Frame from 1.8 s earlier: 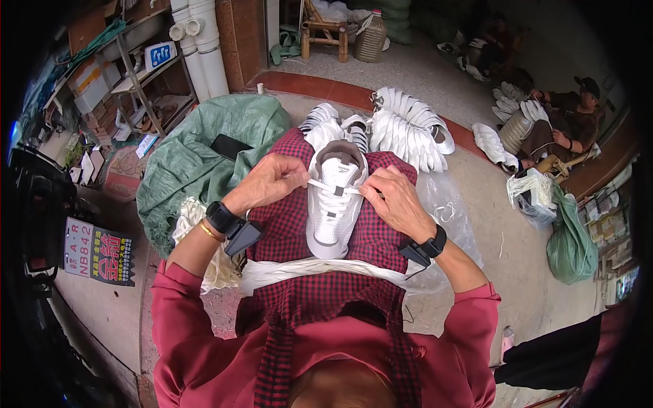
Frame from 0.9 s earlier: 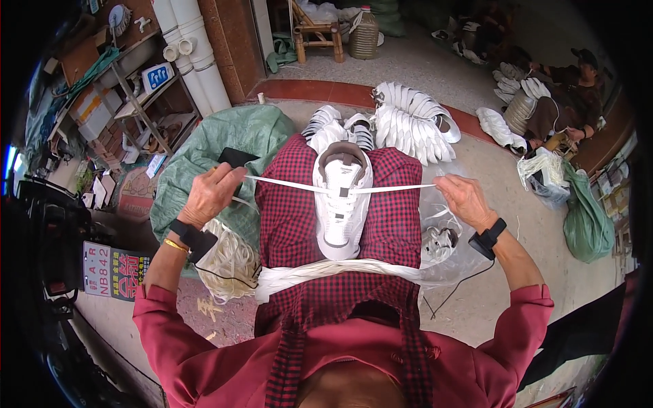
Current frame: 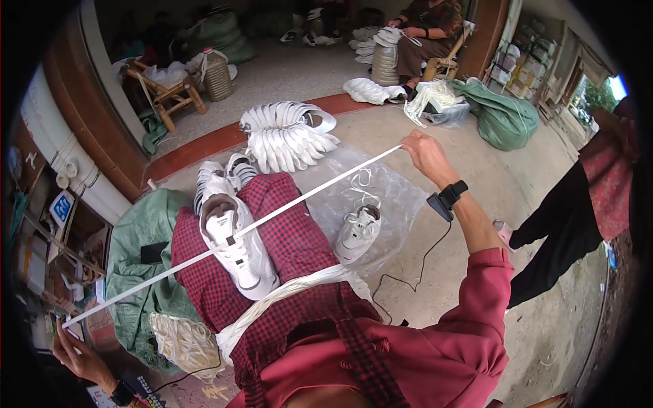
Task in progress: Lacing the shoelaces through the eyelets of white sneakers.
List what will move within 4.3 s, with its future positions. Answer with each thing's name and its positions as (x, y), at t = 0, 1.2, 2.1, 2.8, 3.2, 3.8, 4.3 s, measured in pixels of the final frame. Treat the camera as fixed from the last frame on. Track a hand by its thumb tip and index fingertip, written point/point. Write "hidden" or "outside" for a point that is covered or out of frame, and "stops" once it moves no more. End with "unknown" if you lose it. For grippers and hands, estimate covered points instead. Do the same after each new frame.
white sneaker upper: (238, 245) (238, 245) (238, 245) (244, 243) (243, 244) (244, 247) (247, 255)
flat white shoelace: (233, 240) (237, 236) (240, 242) (245, 243) (244, 242) (242, 246) (242, 251)
left hand: (64, 332)/(54, 320) (134, 239)/(130, 231) (207, 246)/(204, 241) (219, 250)/(216, 246) (221, 247)/(218, 245) (215, 249)/(219, 235) (214, 238)/(211, 238)
right hand: (404, 147)/(404, 146) (407, 216)/(401, 210) (258, 222)/(261, 217) (266, 225)/(266, 225) (260, 226)/(258, 223) (260, 231)/(247, 219) (246, 240)/(248, 229)

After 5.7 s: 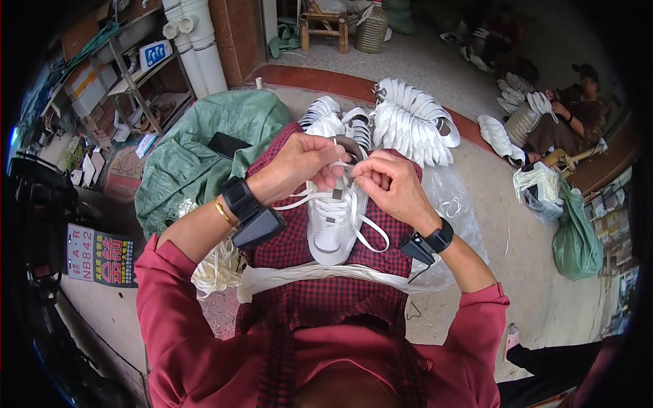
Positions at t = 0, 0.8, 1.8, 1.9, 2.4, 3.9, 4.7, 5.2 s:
flat white shoelace: (335, 202) (334, 200) (333, 192) (326, 191) (332, 192) stops
left hand: (342, 148)/(345, 163) (360, 152)/(365, 163) (305, 170)/(306, 173) (303, 167)/(304, 169) (304, 165)/(302, 165) (295, 199)/(305, 191) (305, 186)/(303, 182) (293, 182)/(296, 168)
right hand: (361, 183)/(357, 174) (362, 177)/(358, 174) (393, 158)/(386, 147) (347, 195)/(340, 167) (342, 175)/(342, 172) (372, 222)/(365, 212) (380, 194)/(371, 173) (362, 192)/(357, 176)

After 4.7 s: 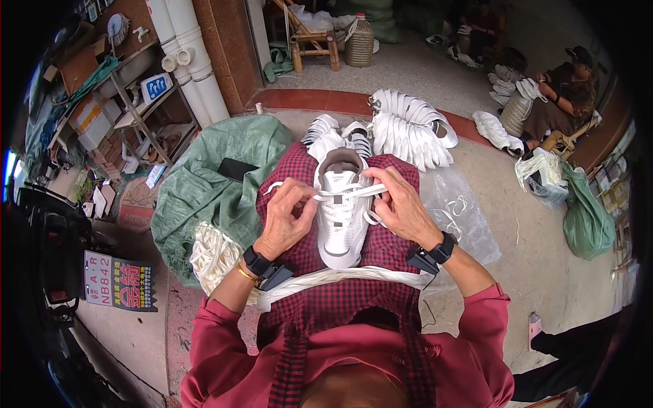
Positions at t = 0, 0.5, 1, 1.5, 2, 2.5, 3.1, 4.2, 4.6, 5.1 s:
flat white shoelace: (341, 197) (340, 197) (337, 194) (339, 201) (340, 196) (338, 196) (339, 195) (348, 203) (350, 205) (357, 206)
left hand: (312, 198)/(311, 195) (301, 195)/(302, 183) (269, 178)/(272, 172) (312, 197)/(320, 180) (293, 186)/(293, 181) (298, 195)/(308, 182) (217, 184)/(222, 175) (338, 192)/(347, 187) (336, 182)/(343, 180) (340, 182)/(346, 182)
right hand: (383, 198)/(372, 179) (366, 198)/(359, 183) (364, 202)/(354, 185) (356, 187)/(352, 181) (378, 187)/(376, 181) (404, 183)/(404, 177) (455, 168)/(453, 166) (363, 196)/(364, 190) (360, 196)/(358, 183) (363, 195)/(368, 191)

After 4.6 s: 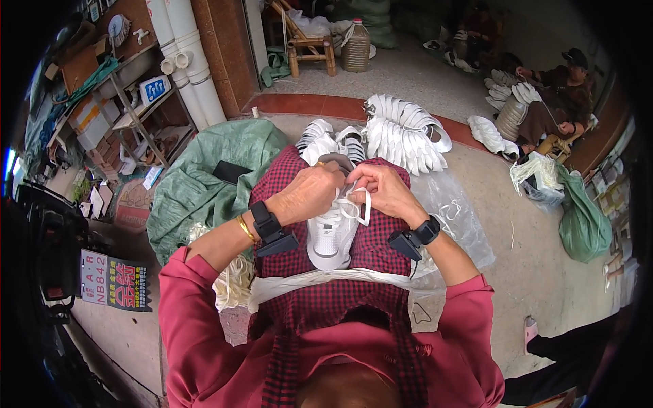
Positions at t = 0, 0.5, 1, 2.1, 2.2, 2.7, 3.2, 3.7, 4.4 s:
white sneaker upper: (333, 219) (333, 222) (335, 214) (334, 220) (334, 220) (334, 214) (396, 167) (370, 214) (375, 206)
flat white shoelace: (342, 209) (349, 211) (325, 205) (329, 210) (328, 210) (326, 201) (423, 133) (391, 205) (396, 190)
white sneaker upper: hidden hidden hidden hidden hidden hidden (336, 218) (323, 224) (228, 168)
left hand: (328, 186)/(335, 184) (332, 187)/(338, 186) (279, 181)/(284, 174) (313, 189)/(311, 188) (303, 183)/(305, 184) (290, 199)/(295, 183) (296, 187)/(303, 180) (322, 176)/(324, 175) (216, 129)/(243, 114)
right hand: (351, 200)/(349, 187) (355, 200)/(360, 195) (377, 199)/(361, 182) (328, 188)/(320, 177) (331, 184)/(332, 182) (336, 189)/(339, 172) (406, 140)/(389, 147) (402, 164)/(395, 175) (412, 152)/(401, 165)

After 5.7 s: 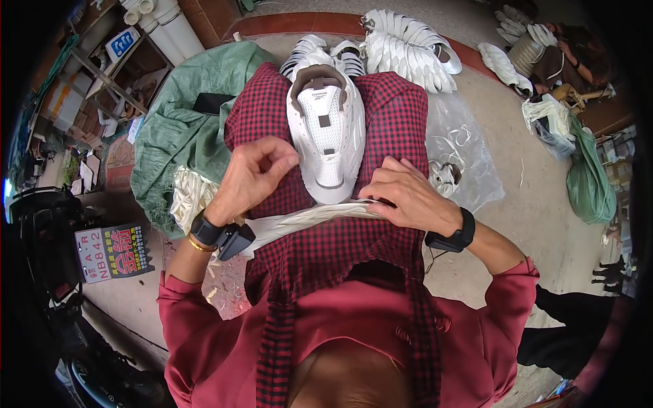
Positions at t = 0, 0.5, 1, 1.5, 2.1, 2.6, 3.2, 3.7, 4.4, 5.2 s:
flat white shoelace: hidden (354, 201) (314, 99) (392, 178) (351, 150) (355, 151) stops
left hand: (292, 160)/(290, 159) (342, 205)/(343, 197) (69, 211)/(109, 230) (364, 185)/(351, 188) (327, 164)/(329, 145) (324, 169)/(335, 150) (321, 167)/(332, 152) (322, 167)/(332, 152) (322, 168)/(333, 150) (326, 167)/(336, 148)
right hand: (372, 206)/(370, 196) (371, 198)/(376, 196) (533, 87)/(531, 89) (433, 114)/(419, 101) (351, 155)/(354, 153) stops

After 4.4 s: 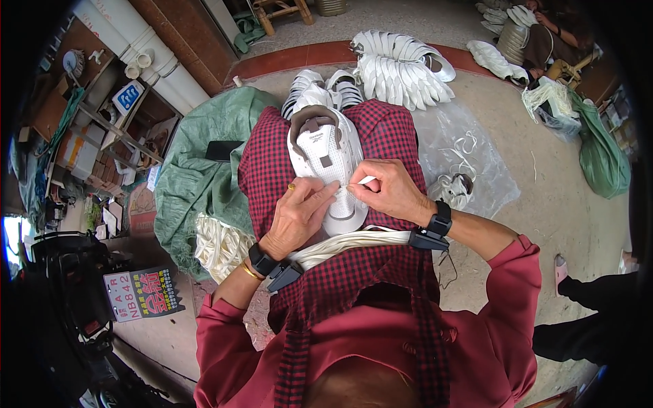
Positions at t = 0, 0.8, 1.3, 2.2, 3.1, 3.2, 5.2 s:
flat white shoelace: (359, 182) (358, 184) (337, 186) (303, 194) (340, 186) (339, 187) (404, 167)
left hand: (329, 202)/(336, 184) (333, 201)/(339, 182) (334, 197)/(327, 186) (115, 247)/(111, 251) (320, 203)/(311, 188) (319, 203)/(310, 189) unknown
right hand: (353, 189)/(358, 185) (352, 188)/(356, 184) (346, 188)/(347, 180) (352, 192)/(352, 176) (455, 109)/(447, 98) (463, 99)/(457, 85) (610, 170)/(609, 169)

